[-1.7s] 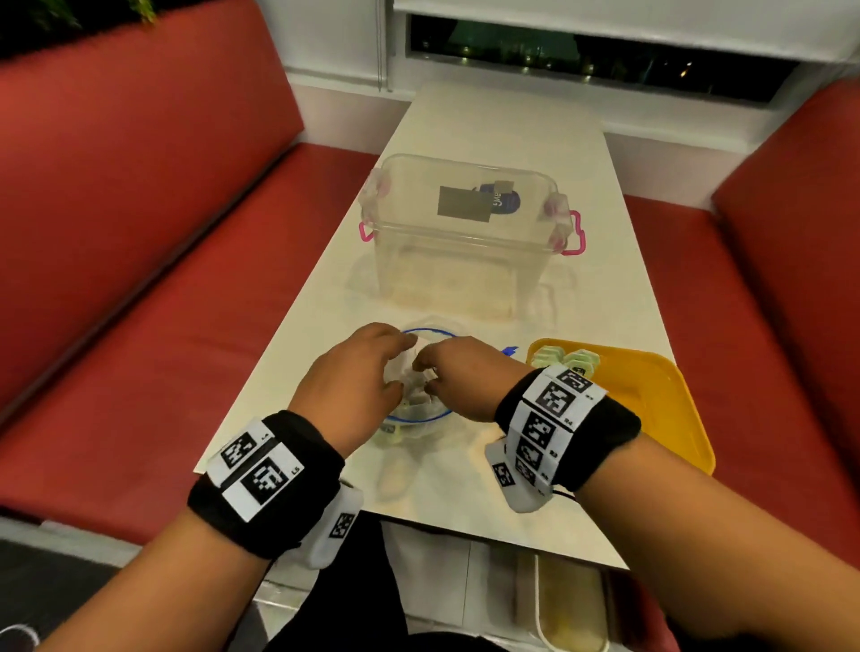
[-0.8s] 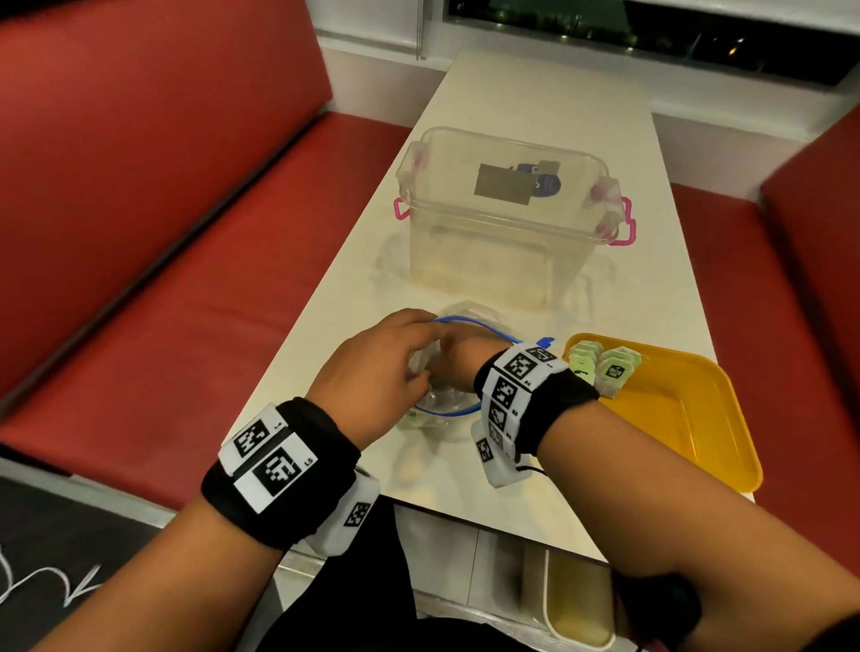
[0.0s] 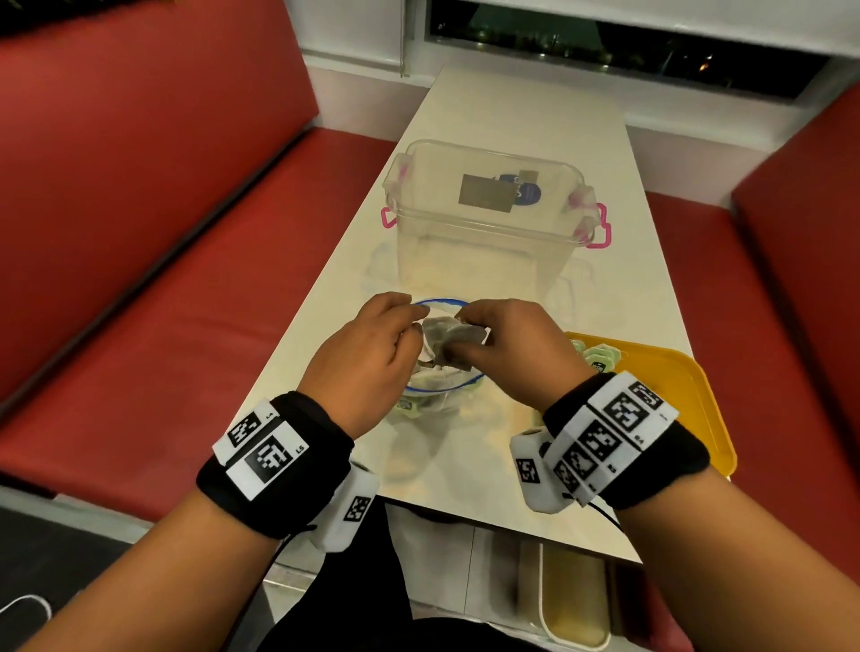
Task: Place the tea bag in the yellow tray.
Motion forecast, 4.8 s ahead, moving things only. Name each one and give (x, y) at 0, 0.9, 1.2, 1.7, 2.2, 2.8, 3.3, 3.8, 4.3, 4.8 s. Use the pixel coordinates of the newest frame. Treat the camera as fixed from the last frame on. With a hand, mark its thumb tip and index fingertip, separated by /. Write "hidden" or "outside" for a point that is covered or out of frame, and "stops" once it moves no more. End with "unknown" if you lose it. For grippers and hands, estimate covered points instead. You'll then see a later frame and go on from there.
clear zip bag with blue seal: (437, 366) (417, 347) stops
tea bag with green tag: (454, 336) (525, 321) (537, 333) (584, 326) (589, 326) (598, 335) (596, 373) (595, 378) (605, 377) (621, 374)
tea bag with green tag: hidden hidden hidden (525, 310) (550, 344) (535, 350) (507, 348) (501, 346) (527, 352) (560, 346)
tea bag with green tag: hidden hidden hidden (526, 360) (545, 372) (532, 375) (523, 378) (516, 380) (524, 379) (515, 390)
left hand: (411, 323)/(430, 310) (505, 316)/(531, 309) (524, 314)/(543, 314) (522, 323)/(534, 286) (555, 331)/(573, 342) (569, 351)/(563, 353) (538, 344)/(539, 353) (530, 345)/(534, 353) (516, 323)/(549, 351) (542, 336)/(566, 362)
right hand: (445, 345)/(457, 348) (565, 315)/(543, 293) (557, 328)/(544, 318) (608, 317)/(589, 319) (603, 317)/(587, 322) (623, 312)/(614, 312) (617, 361)/(609, 360) (612, 352)/(606, 351) (545, 353)/(539, 341) (593, 325)/(584, 321)

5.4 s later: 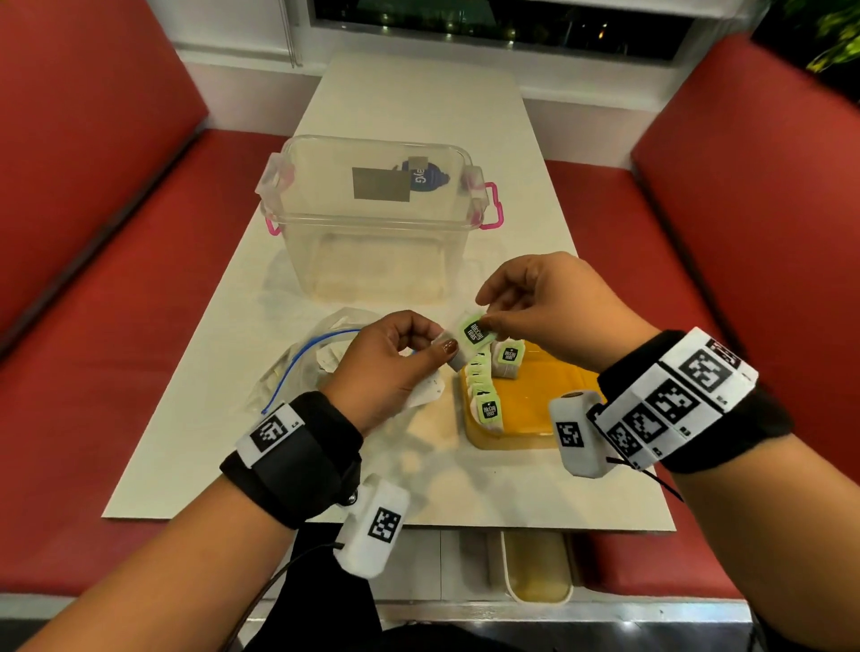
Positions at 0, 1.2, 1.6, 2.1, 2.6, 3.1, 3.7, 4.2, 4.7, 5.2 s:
clear zip bag with blue seal: (313, 359) (313, 359) (313, 359) (313, 359) (313, 359) (313, 359) (313, 359) (313, 359) (334, 396) (321, 409)
tea bag with green tag: (468, 339) (508, 363) (512, 364) (512, 364) (512, 364) (512, 364) hidden hidden hidden hidden
tea bag with green tag: (423, 390) (434, 368) (452, 357) (486, 342) (502, 334) (513, 337) (507, 371) stops
left hand: (450, 339)/(444, 343) (428, 346)/(432, 333) (446, 338)/(442, 322) (447, 314)/(476, 338) (465, 335)/(468, 315) (474, 365)/(466, 354) (473, 388)/(458, 377) (470, 368)/(457, 363) (327, 393)/(327, 387) (291, 426)/(322, 363)
right hand: (484, 322)/(479, 307) (514, 338)/(511, 339) (473, 316)/(483, 319) (507, 321)/(503, 317) (515, 316)/(511, 315) (527, 324)/(523, 320) (514, 354)/(512, 348) (498, 327)/(502, 322) (344, 375)/(334, 384) (328, 408)/(322, 401)

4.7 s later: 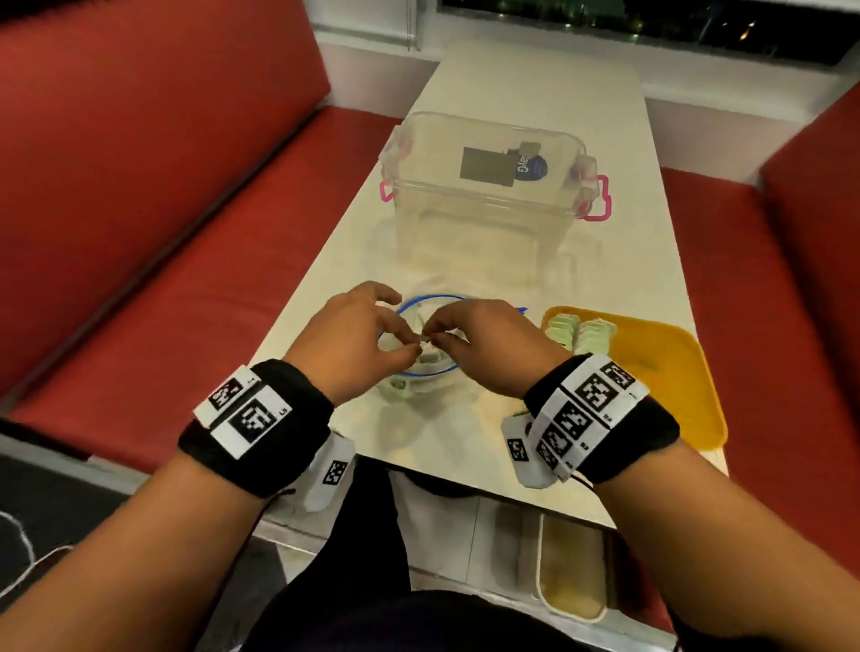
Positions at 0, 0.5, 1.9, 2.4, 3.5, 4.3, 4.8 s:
tea bag with green tag: hidden hidden (482, 314) (536, 287) (617, 349) (591, 375) (611, 373)
tea bag with green tag: hidden hidden hidden hidden (542, 326) (545, 337) (582, 339)
left hand: (417, 346)/(417, 342) (381, 369)/(417, 319) (423, 279)/(428, 268) (529, 302)/(545, 282) (540, 312)/(554, 303) (542, 324)/(555, 316) (572, 313)/(588, 308)
right hand: (436, 333)/(423, 340) (410, 364)/(405, 358) (489, 337)/(496, 328) (536, 311)/(541, 306) (633, 334)/(629, 331) (605, 349)/(609, 350) (590, 325)/(592, 314)

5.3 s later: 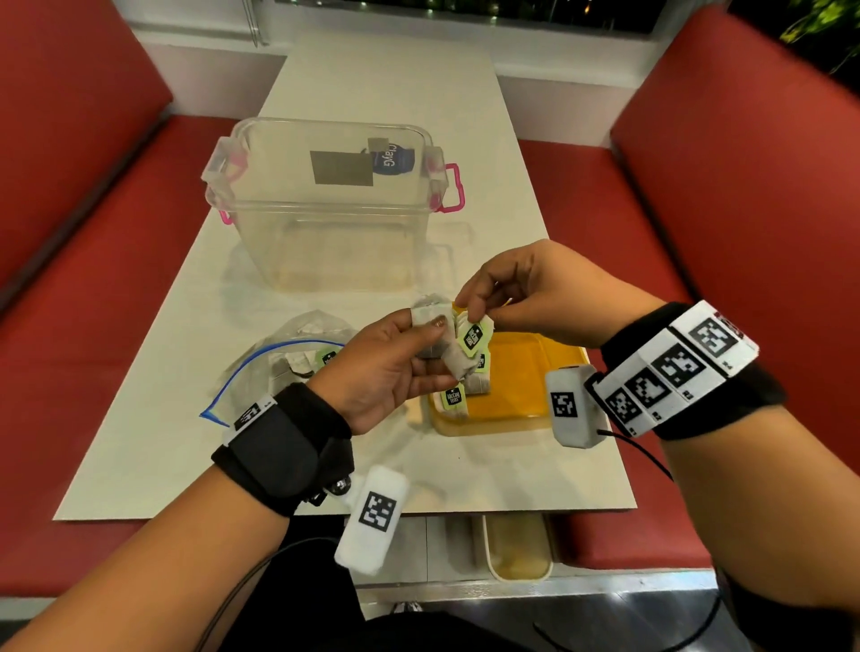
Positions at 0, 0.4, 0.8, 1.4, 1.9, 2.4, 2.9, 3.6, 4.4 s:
clear zip bag with blue seal: (282, 366) (282, 366) (282, 366) (282, 366) (282, 366) (282, 366) (282, 366) (282, 366) (325, 380)
tea bag with green tag: (466, 343) (466, 339) (483, 361) (474, 384) (474, 384) (474, 384) (474, 384) hidden hidden
tea bag with green tag: (431, 325) (419, 319) (412, 333) (402, 341) (427, 340) (451, 334) (452, 347) (480, 395) (482, 396)
left hand: (445, 323)/(459, 320) (446, 342)/(440, 303) (411, 324)/(429, 326) (402, 332)/(418, 341) (416, 315)/(436, 340) (435, 343)/(437, 326) (437, 355)/(434, 338) (434, 372)/(418, 352) (357, 348)/(362, 353)
right hand: (489, 321)/(472, 322) (479, 322)/(478, 317) (490, 340)/(488, 341) (473, 354)/(472, 350) (438, 320)/(434, 315) (474, 302)/(465, 308) (468, 330)/(471, 322) (483, 384)/(481, 379) (411, 342)/(420, 340)

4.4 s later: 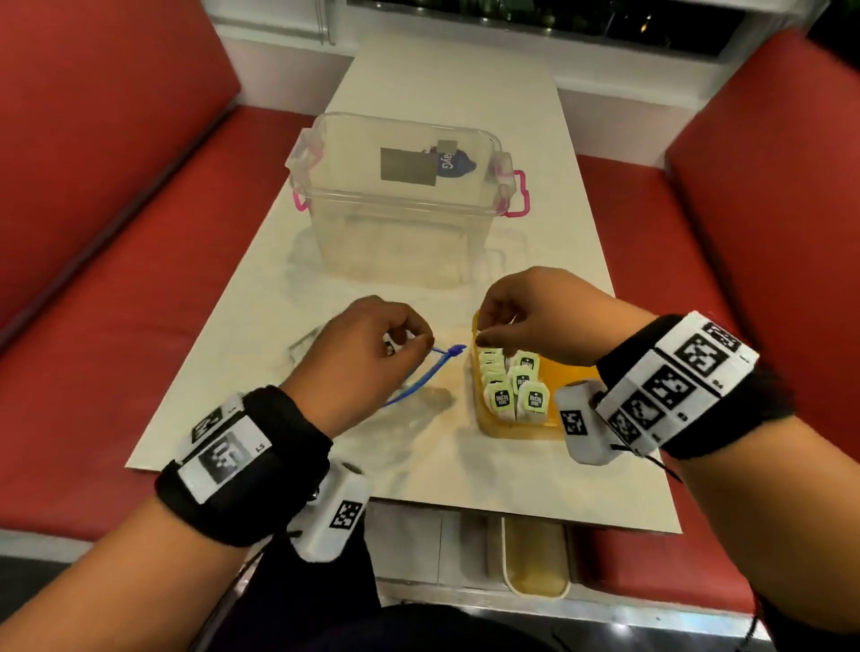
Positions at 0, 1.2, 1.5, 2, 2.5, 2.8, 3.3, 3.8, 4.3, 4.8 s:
clear zip bag with blue seal: (390, 366) (363, 359) (367, 347) (385, 354) (358, 344) stops
tea bag with green tag: hidden hidden (364, 358) (422, 307) (471, 313) (496, 317) (526, 326) (538, 345) (535, 408) (533, 405)
tea bag with green tag: hidden hidden hidden (395, 325) (451, 344) (462, 340) (475, 363) (469, 354) (460, 377) (461, 376)
left hand: (427, 337)/(431, 343) (334, 375)/(355, 319) (329, 363)/(341, 309) (353, 307)/(364, 293) (446, 304)/(462, 309) (459, 309)/(468, 292) (482, 328)/(498, 345) (500, 346)/(493, 346) (492, 378)/(475, 362) (491, 375)/(474, 362)
right hand: (477, 338)/(485, 337) (385, 355)/(383, 361) (382, 347)/(375, 350) (408, 311)/(418, 309) (456, 314)/(461, 307) (499, 315)/(504, 301) (537, 303)/(530, 304) (542, 333)/(544, 326) (536, 413)/(523, 392) (536, 411)/(528, 387)

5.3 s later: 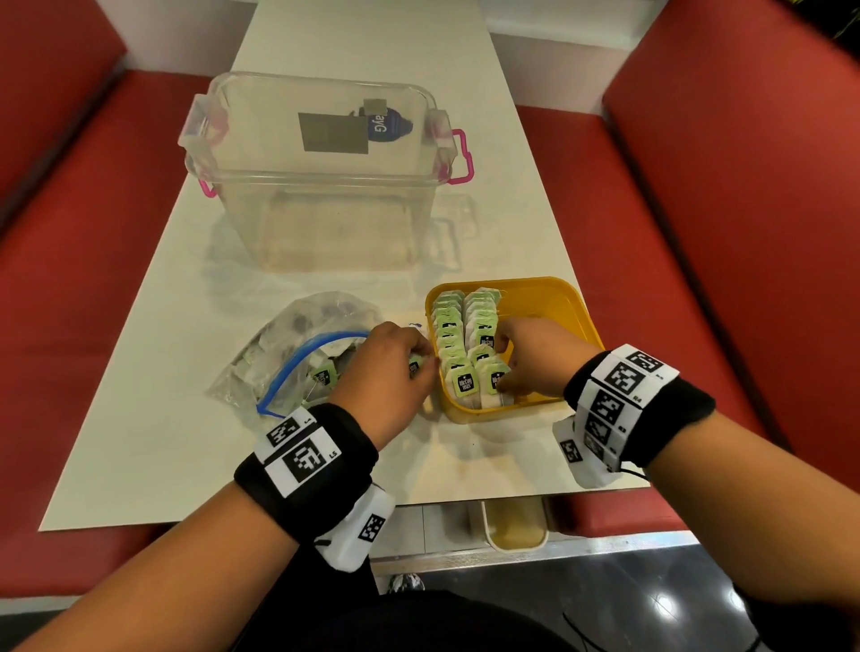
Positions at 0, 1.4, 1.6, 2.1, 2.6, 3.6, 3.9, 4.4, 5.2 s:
tea bag with green tag: (415, 364) (424, 364) (425, 364) (432, 352) (467, 352) (506, 387) (498, 380) (496, 386) (494, 392)
left hand: (435, 354)/(431, 350) (453, 359)/(433, 353) (452, 360)/(433, 350) (415, 337)/(424, 316) (460, 336)/(474, 310) (452, 361)/(432, 339) (450, 361)/(431, 341) (449, 360)/(430, 341) (434, 340)/(427, 340)
right hand: (496, 383)/(497, 348) (499, 363)/(484, 366) (475, 379)/(457, 378) (473, 338)/(450, 324) (474, 332)/(472, 319) (502, 396)/(493, 377) (494, 388)/(487, 369) (495, 380)/(504, 351) (449, 334)/(459, 316)

